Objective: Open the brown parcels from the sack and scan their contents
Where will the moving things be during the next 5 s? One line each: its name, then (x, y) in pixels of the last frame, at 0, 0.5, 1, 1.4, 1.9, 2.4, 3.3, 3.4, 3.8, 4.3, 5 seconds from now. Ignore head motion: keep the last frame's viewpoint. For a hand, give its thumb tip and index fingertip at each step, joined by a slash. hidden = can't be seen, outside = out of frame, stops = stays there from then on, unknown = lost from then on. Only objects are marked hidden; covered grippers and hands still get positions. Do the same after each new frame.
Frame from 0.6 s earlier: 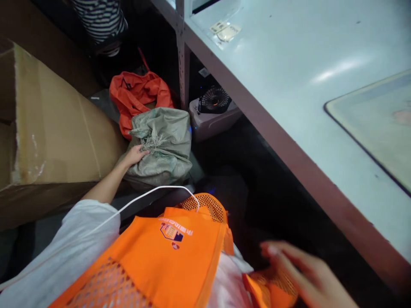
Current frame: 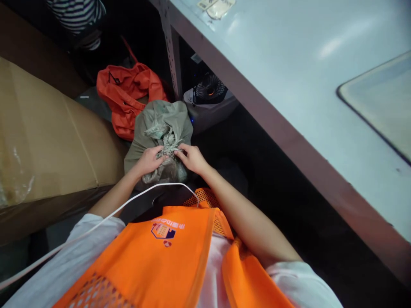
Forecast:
left hand: (167, 156)/(165, 154) (158, 155)/(155, 156) (163, 150)/(159, 154) (156, 138)/(158, 147) (154, 141)/(154, 143) (165, 154)/(168, 151) (165, 156)/(162, 146) (164, 156)/(162, 147) (161, 151)/(162, 150) (162, 154)/(163, 153) (161, 150)/(164, 147)
right hand: (174, 152)/(178, 157) (177, 155)/(181, 159) (181, 148)/(181, 146) (161, 152)/(163, 147) (165, 148)/(170, 154) (167, 146)/(170, 154) (164, 153)/(167, 154) (163, 151)/(167, 153) (160, 153)/(164, 155) (165, 154)/(163, 154) (165, 151)/(164, 155)

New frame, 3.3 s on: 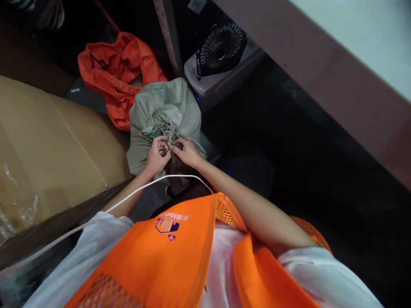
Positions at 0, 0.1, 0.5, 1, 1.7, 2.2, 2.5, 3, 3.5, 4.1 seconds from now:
left hand: (171, 151)/(166, 141) (170, 152)/(166, 141) (166, 147)/(167, 145) (167, 149)/(169, 147) (165, 145)/(168, 140) (168, 145)/(170, 142) (167, 143)/(169, 141) (164, 147)/(166, 147) (166, 151)/(167, 152) (170, 147)/(170, 148)

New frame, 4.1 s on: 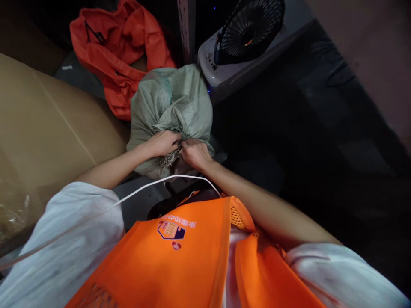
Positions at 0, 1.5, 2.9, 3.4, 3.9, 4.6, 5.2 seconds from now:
left hand: (176, 143)/(176, 144) (177, 143)/(178, 144) (175, 147)/(172, 151) (175, 148)/(170, 151) (176, 148)/(172, 151) (177, 147)/(172, 150) (176, 141)/(170, 146)
right hand: (181, 148)/(182, 147) (182, 148)/(183, 147) (178, 152)/(181, 155) (177, 155)/(181, 154) (182, 156)/(184, 158) (179, 154)/(182, 152) (181, 153)/(182, 152)

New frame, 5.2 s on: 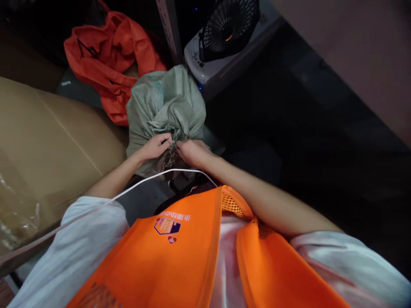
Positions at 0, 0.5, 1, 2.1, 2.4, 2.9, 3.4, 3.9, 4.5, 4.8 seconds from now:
gray-green woven sack: (166, 116) (168, 115) (167, 117) (175, 119) stops
left hand: (171, 140)/(167, 146) (169, 134)/(165, 140) (154, 131)/(153, 138) (162, 150)/(158, 149) (170, 146)/(160, 151) (175, 146)/(177, 139) (181, 147)/(177, 147) (174, 133)/(171, 136) (175, 140)/(170, 142) (171, 137)/(166, 138)
right hand: (177, 151)/(179, 150) (176, 152)/(181, 149) (188, 131)/(183, 122) (185, 145)/(181, 134) (178, 142)/(182, 146) (183, 148)/(183, 152) (186, 145)/(181, 147) (172, 143)/(176, 147) (178, 147)/(179, 151) (177, 145)/(177, 148)

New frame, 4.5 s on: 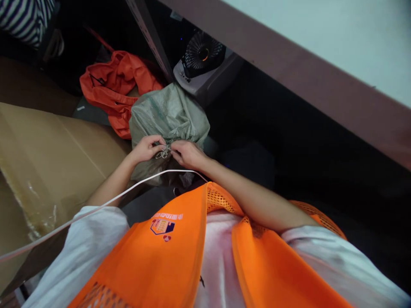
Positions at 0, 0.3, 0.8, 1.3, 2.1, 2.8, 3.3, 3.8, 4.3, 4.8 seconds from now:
left hand: (168, 147)/(164, 149) (165, 144)/(161, 145) (164, 144)/(162, 147) (158, 137)/(156, 135) (166, 150)/(167, 153) (174, 156)/(176, 157) (175, 154)/(175, 156) (175, 156)/(173, 157) (177, 136)/(176, 127) (179, 156)/(183, 137)
right hand: (172, 152)/(172, 155) (171, 151)/(171, 153) (164, 151)/(177, 156) (170, 149)/(181, 156) (176, 152)/(178, 155) (174, 156)/(177, 157) (177, 159)/(181, 163) (185, 160)/(191, 163) (191, 159)/(190, 156) (183, 147)/(185, 147)

